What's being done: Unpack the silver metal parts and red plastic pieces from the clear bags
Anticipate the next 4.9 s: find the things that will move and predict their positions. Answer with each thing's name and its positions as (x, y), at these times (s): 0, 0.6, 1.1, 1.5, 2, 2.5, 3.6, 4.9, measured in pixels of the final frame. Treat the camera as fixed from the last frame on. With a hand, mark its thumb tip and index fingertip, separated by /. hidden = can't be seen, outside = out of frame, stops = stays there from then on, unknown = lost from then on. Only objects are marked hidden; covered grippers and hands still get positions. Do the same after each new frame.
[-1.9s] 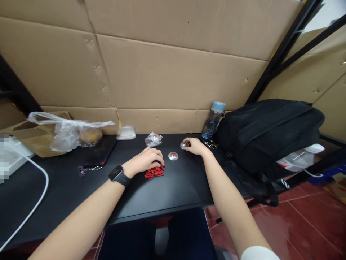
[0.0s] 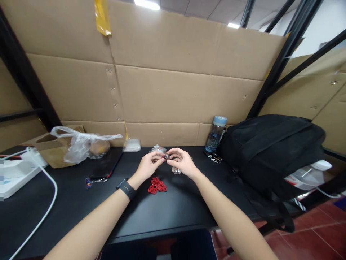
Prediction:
silver metal disc: (168, 156) (166, 157) (167, 157) (166, 157) (166, 157) (166, 157) (165, 157) (167, 164)
left hand: (165, 159)/(164, 156) (164, 157)/(164, 159) (165, 158)/(165, 160) (163, 158)/(164, 158) (163, 158)/(164, 157) (163, 156)/(164, 157) (162, 157)/(163, 158) (168, 166)/(169, 164)
right hand: (168, 162)/(169, 153) (166, 165)/(167, 155) (166, 163)/(166, 155) (165, 165)/(165, 156) (165, 164)/(165, 156) (164, 164)/(166, 155) (164, 164)/(165, 155) (169, 161)/(170, 163)

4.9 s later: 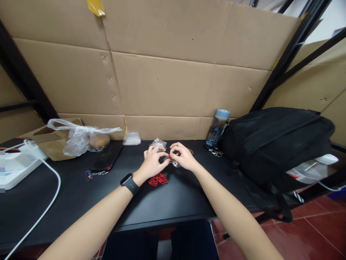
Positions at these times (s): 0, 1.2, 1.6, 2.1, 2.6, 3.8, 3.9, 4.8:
silver metal disc: (168, 158) (165, 153) (165, 153) (167, 151) (178, 144) (179, 158) (180, 158) (171, 158)
silver metal disc: (176, 163) (168, 154) (168, 153) (168, 151) (179, 144) (180, 158) (180, 158) hidden
small red plastic piece: (169, 157) (164, 152) (163, 152) (164, 152) (175, 144) hidden hidden (169, 157)
small clear plastic bag: (158, 146) (158, 146) (158, 146) (158, 146) (159, 149) (168, 153) stops
left hand: (169, 160)/(170, 158) (163, 152)/(163, 152) (164, 153)/(165, 152) (166, 153)/(167, 153) (158, 159)/(160, 154) (169, 168)/(173, 166) stops
right hand: (170, 155)/(171, 157) (170, 154)/(170, 153) (168, 153)/(166, 146) (167, 160)/(167, 147) (178, 148)/(178, 139) (178, 165)/(177, 162) (178, 166)/(178, 163) (172, 158)/(175, 154)

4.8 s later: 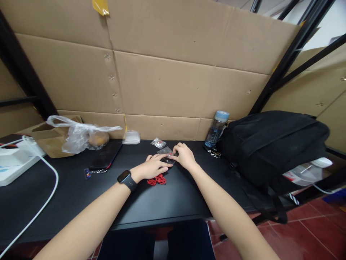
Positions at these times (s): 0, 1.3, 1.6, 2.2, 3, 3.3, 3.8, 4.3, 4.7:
silver metal disc: (170, 158) (166, 153) (166, 154) (164, 155) (165, 155) (167, 154) (168, 153) (167, 147) (158, 141)
small clear plastic bag: (167, 154) (166, 152) (166, 154) (164, 155) (165, 155) (167, 154) (167, 152) (166, 147) (157, 140)
clear bag of silver and red parts: (158, 144) (158, 144) (158, 144) (158, 144) (158, 144) (158, 144) (160, 141) (148, 140) (145, 140)
left hand: (167, 168)/(173, 166) (161, 153)/(161, 155) (159, 155)/(158, 150) (159, 158)/(161, 157) (159, 154)/(160, 151) (163, 159)/(168, 156) (159, 152)/(164, 145) (156, 148)/(155, 143) (150, 149)/(151, 143)
right hand: (171, 158)/(174, 154) (173, 153)/(174, 154) (173, 155)/(173, 151) (170, 156)/(166, 155) (171, 155)/(169, 149) (174, 154)/(170, 155) (172, 155)/(167, 151) (172, 155)/(166, 148) (164, 148)/(158, 142)

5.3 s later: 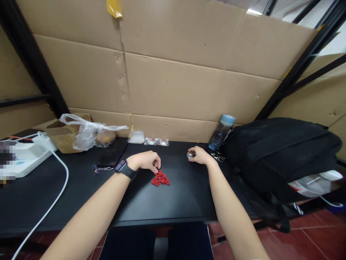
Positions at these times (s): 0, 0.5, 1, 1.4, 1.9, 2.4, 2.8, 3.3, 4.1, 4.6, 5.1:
silver metal disc: (190, 155) (188, 157) (187, 157) (177, 147) (171, 148) (173, 148) (171, 148) (169, 152) (169, 160) stops
small red plastic piece: (159, 171) (162, 172) (167, 161) (168, 148) hidden hidden hidden (170, 151) (169, 158) stops
small red plastic piece: hidden hidden hidden hidden hidden hidden hidden hidden (162, 170) (160, 168) (164, 157)
left hand: (156, 173)/(159, 170) (158, 172)/(162, 172) (166, 163)/(167, 163) (168, 149)/(168, 149) (169, 148)/(169, 150) (170, 149)/(171, 149) (169, 148)/(170, 148) (173, 156)/(173, 150) (161, 170)/(164, 169) (157, 167)/(157, 168) (166, 160)/(163, 158)
right hand: (190, 160)/(188, 151) (188, 163)/(186, 155) (190, 163)/(187, 155) (177, 153)/(177, 142) (169, 156)/(171, 144) (169, 155)/(173, 146) (172, 150)/(172, 151) (172, 153)/(173, 154) (177, 156)/(176, 154) (189, 163)/(185, 155) (190, 162)/(187, 154)

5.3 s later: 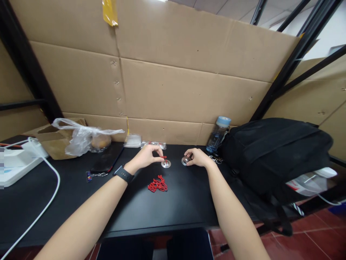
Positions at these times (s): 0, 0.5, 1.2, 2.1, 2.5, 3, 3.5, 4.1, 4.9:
silver metal disc: (166, 164) (166, 164) (166, 164) (166, 164) (166, 164) (166, 164) (164, 164) (166, 167) (169, 150)
silver metal disc: (185, 161) (169, 151) (169, 152) (166, 159) (157, 162) (156, 162) (156, 162) (158, 162) (162, 149)
small red plastic piece: (166, 162) (166, 162) (166, 162) (166, 162) (166, 162) (166, 162) hidden hidden (171, 150)
small red plastic piece: (164, 157) (166, 152) hidden (166, 157) (157, 160) (156, 160) (156, 160) (157, 160) (160, 149)
small clear plastic bag: hidden hidden hidden hidden hidden hidden (134, 139) (160, 153) (160, 154)
left hand: (166, 160)/(163, 158) (167, 152)/(167, 152) (167, 150)/(167, 151) (167, 157)/(166, 158) (158, 158)/(158, 161) (145, 152)/(147, 144) (133, 141)/(135, 143) (159, 155)/(162, 156) (160, 148)/(160, 150)
right hand: (187, 166)/(185, 157) (167, 160)/(169, 149) (169, 151)/(169, 151) (170, 156)/(169, 156) (184, 164)/(182, 157) (177, 163)/(174, 157) (167, 167)/(161, 162) (168, 167)/(163, 168) (172, 151)/(172, 153)

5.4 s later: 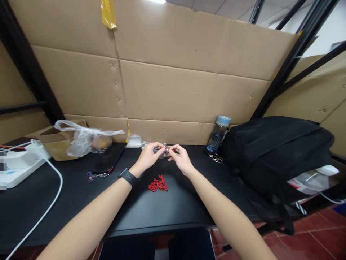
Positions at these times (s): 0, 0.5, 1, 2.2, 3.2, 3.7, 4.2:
silver metal disc: (168, 151) (172, 149) (175, 149) (175, 159) (170, 158) (167, 158) hidden
silver metal disc: (165, 151) (171, 149) (174, 149) (175, 159) hidden hidden hidden
small red plastic piece: (163, 150) (168, 149) (171, 151) hidden hidden hidden hidden
small clear plastic bag: (161, 155) (160, 154) (162, 154) (167, 156) (168, 155) (167, 157) (169, 161)
left hand: (165, 149)/(166, 150) (156, 152)/(156, 155) (154, 158)/(162, 156) (169, 165)/(168, 160) (168, 167)/(171, 157) (166, 168)/(169, 157) (162, 160)/(168, 156)
right hand: (169, 150)/(170, 152) (173, 148)/(172, 143) (174, 153)/(173, 143) (173, 165)/(174, 162) (169, 159)/(172, 153) (170, 160)/(171, 153) (169, 158)/(168, 155)

